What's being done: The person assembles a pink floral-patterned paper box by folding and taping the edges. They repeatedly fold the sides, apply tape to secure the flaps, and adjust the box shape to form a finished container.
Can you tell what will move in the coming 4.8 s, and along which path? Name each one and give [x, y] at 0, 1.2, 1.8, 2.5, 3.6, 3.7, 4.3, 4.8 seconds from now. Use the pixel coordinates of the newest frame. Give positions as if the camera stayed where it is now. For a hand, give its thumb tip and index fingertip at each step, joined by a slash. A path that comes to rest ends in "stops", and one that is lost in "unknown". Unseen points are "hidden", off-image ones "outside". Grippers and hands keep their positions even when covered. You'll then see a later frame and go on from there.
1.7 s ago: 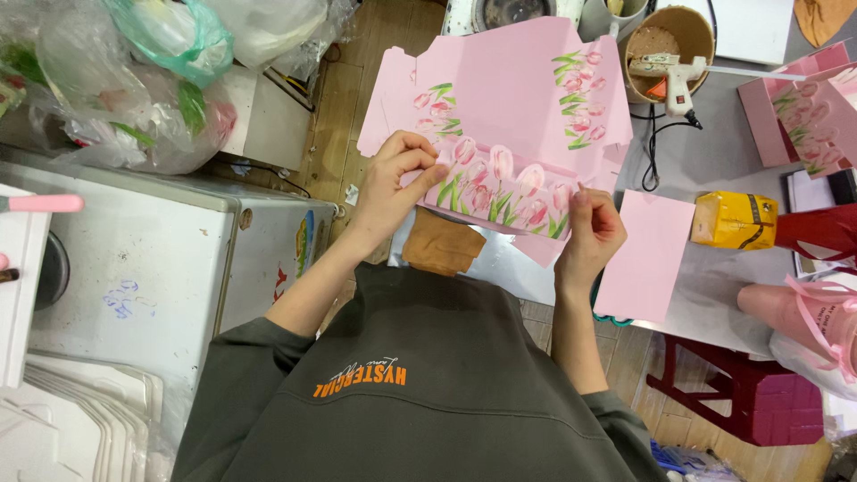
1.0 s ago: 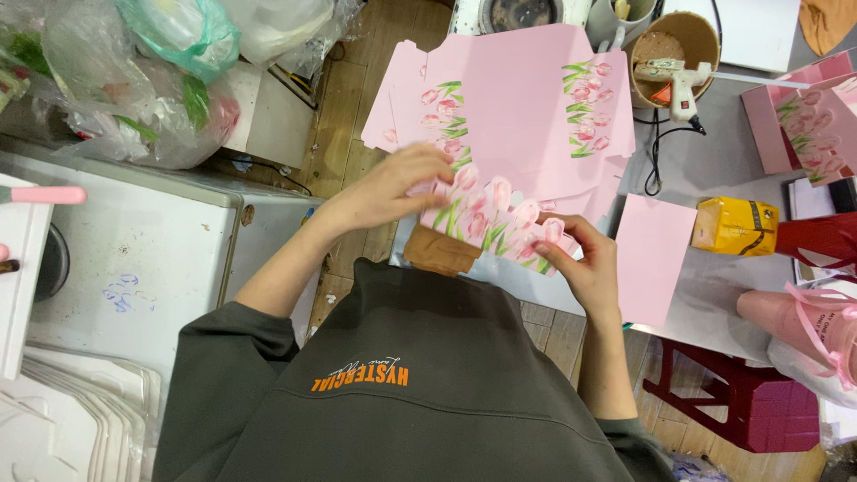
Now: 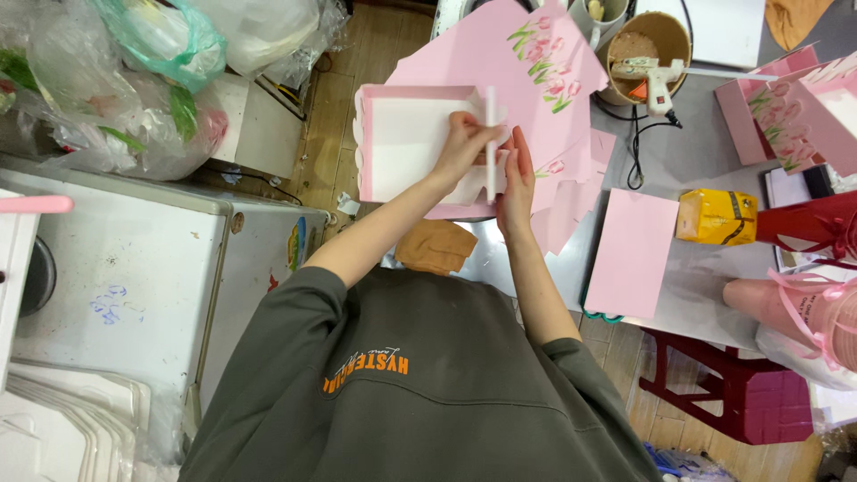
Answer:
pink tulip-patterned paper box: [428, 145] [417, 138] [419, 154] [419, 163] [467, 235] [466, 235] [450, 241] [451, 242]
left hand: [508, 122]/[482, 105] [457, 184]/[466, 152] [474, 191]/[457, 118] [474, 143]/[454, 121] [432, 169]/[440, 163] [434, 170]/[440, 162] [506, 187]/[510, 177] [501, 191]/[506, 184]
right hand: [517, 142]/[518, 119] [493, 129]/[492, 102] [495, 135]/[486, 108] [471, 133]/[474, 103] [527, 200]/[525, 188] [521, 197]/[523, 185] [514, 216]/[510, 192] [512, 197]/[512, 191]

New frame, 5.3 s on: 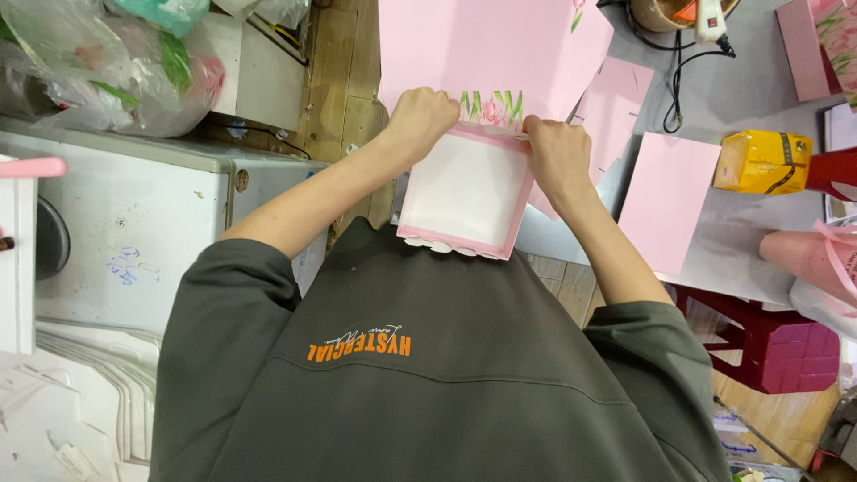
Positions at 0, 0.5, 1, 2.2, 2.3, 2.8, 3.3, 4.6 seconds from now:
pink tulip-patterned paper box: [465, 190] [466, 190] [460, 202] outside outside hidden hidden hidden
pink tulip-patterned box blank: [479, 37] [479, 37] [479, 37] [494, 27] [494, 29] [476, 45] [492, 83] [488, 51]
left hand: [428, 121]/[440, 116] [426, 121]/[436, 114] [422, 136]/[438, 128] [426, 155]/[427, 126] [440, 186]/[447, 134] [462, 206]/[480, 151] [441, 195]/[466, 159] [466, 42]/outside
right hand: [526, 140]/[531, 136] [530, 139]/[527, 131] [534, 170]/[526, 154] unknown

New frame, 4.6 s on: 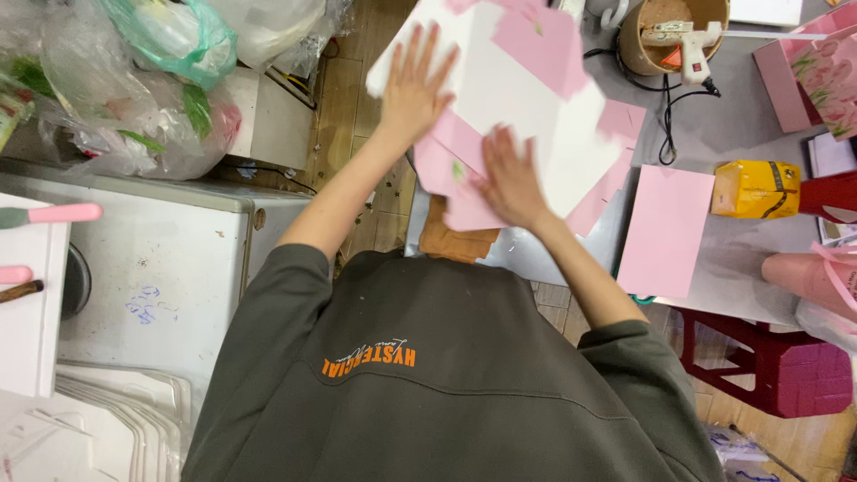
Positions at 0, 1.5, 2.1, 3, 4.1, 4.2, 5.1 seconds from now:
pink tulip-patterned box blank: [502, 100] [509, 129] [501, 111] [514, 127] [500, 121] [498, 111] [504, 87]
left hand: [470, 88]/[472, 22] [462, 184]/[453, 177] [447, 83]/[372, 48] [446, 104]/[453, 35] [425, 197]/[437, 184] [429, 193]/[440, 176] [455, 162]/[462, 149]
right hand: [469, 176]/[480, 125] [521, 198]/[532, 191] [453, 199]/[465, 133] [558, 68]/[587, 6] [537, 217]/[528, 198] [549, 197]/[536, 186] [526, 191]/[519, 166]

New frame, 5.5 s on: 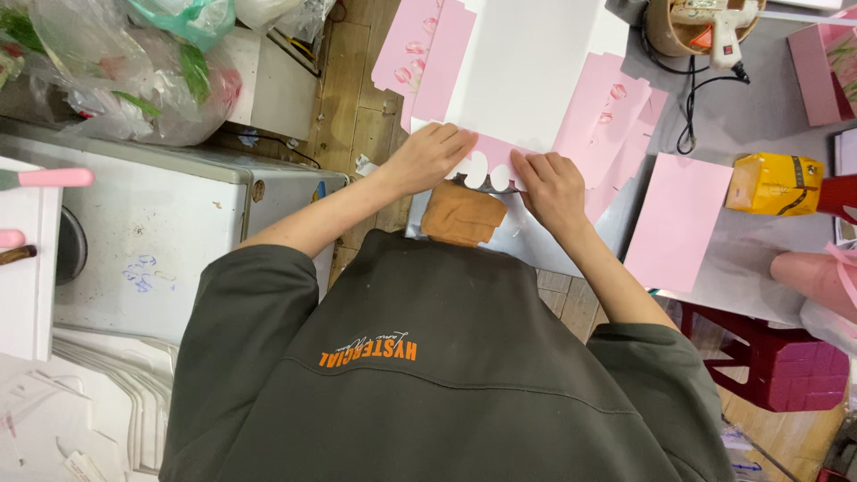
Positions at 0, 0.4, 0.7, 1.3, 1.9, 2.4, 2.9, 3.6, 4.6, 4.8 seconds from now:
pink tulip-patterned box blank: [520, 74] [525, 58] [524, 54] [507, 100] [496, 110] [498, 104] [503, 79] [502, 91] [500, 83] [489, 79]
left hand: [459, 151]/[473, 134] [480, 119]/[483, 62] [478, 80]/[498, 24] [479, 208]/[503, 149] [415, 139]/[439, 132] [420, 128]/[442, 118] [464, 103]/[478, 47] [447, 143]/[454, 132] [411, 96]/[394, 73] [411, 90]/[389, 61]
right hand: [526, 178]/[517, 155] [525, 144]/[561, 88] [519, 130]/[559, 74] [529, 192]/[520, 142] [523, 198]/[518, 164] [528, 192]/[519, 156] [525, 125]/[533, 71] [524, 163]/[520, 150] [469, 120]/[469, 104] [461, 131]/[450, 120]

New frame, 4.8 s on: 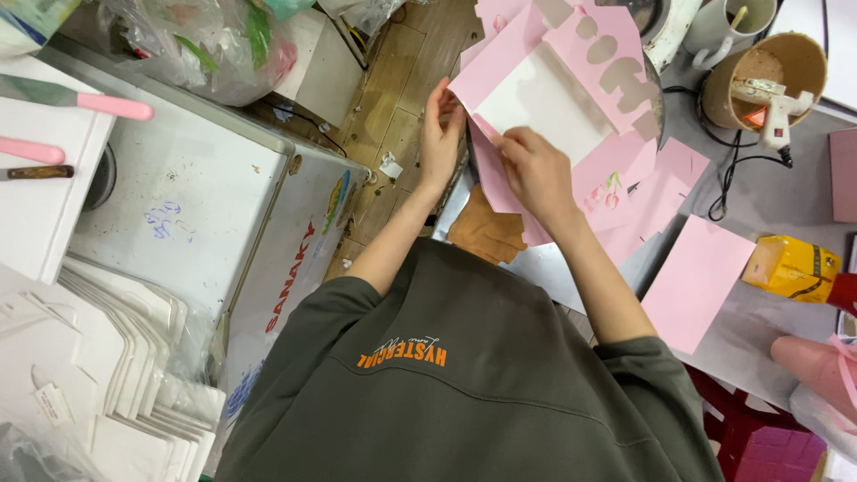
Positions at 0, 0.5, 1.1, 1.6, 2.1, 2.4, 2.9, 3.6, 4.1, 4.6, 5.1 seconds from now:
pink tulip-patterned box blank: [542, 110] [566, 131] [542, 176] [526, 227] [520, 227] [513, 232] [509, 223] [512, 206] [524, 201] [521, 195] [525, 176]
left hand: [464, 103]/[449, 71] [500, 135]/[495, 94] [484, 132]/[496, 95] [475, 145]/[513, 126] [485, 130]/[495, 135] [495, 129]/[504, 130] [495, 183]/[502, 120] [473, 125]/[505, 95] [534, 171]/[582, 93] [544, 132]/[590, 87] [505, 96]/[527, 38]
right hand: [505, 152]/[498, 139] [517, 181]/[514, 146] [501, 179]/[505, 135] [611, 208]/[637, 175] [618, 194]/[636, 173] [610, 193]/[605, 183] [601, 185]/[621, 141] [589, 210]/[622, 152] [604, 206]/[637, 150] [608, 203]/[626, 167] [601, 171]/[622, 170]

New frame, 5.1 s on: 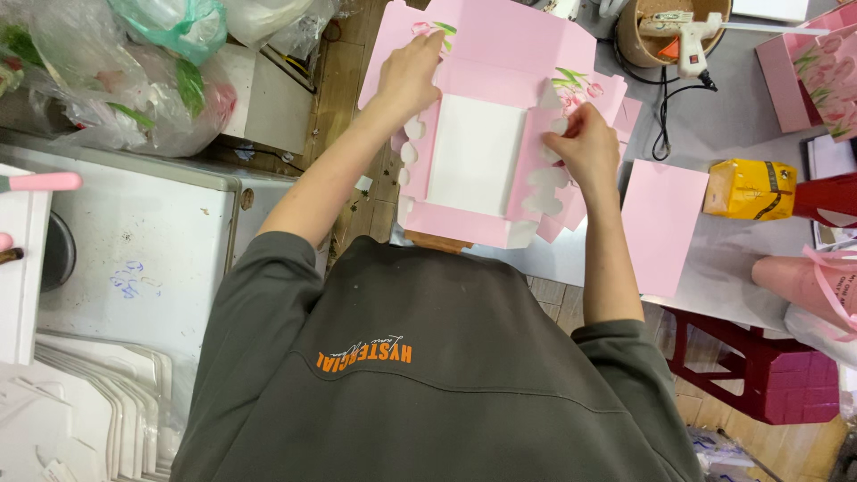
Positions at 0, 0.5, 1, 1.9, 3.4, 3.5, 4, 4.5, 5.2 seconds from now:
pink tulip-patterned box blank: [475, 158] [469, 159] [471, 180] [475, 191] [476, 118] [482, 111] [498, 86] [492, 90] [498, 104]
left hand: [436, 85]/[442, 24] [440, 88]/[436, 46] [413, 126]/[419, 115] [433, 131]/[435, 124] [401, 193]/[410, 155] [406, 185]/[411, 161] [410, 130]/[376, 94] [418, 108]/[401, 83] [422, 154]/[430, 133]
right hand: [547, 136]/[567, 130] [519, 107]/[538, 103] [546, 146]/[547, 133] [539, 148]/[546, 143] [539, 228]/[542, 173] [538, 221]/[549, 170] [509, 171]/[509, 154] [460, 137]/[457, 132] [463, 165]/[460, 157]

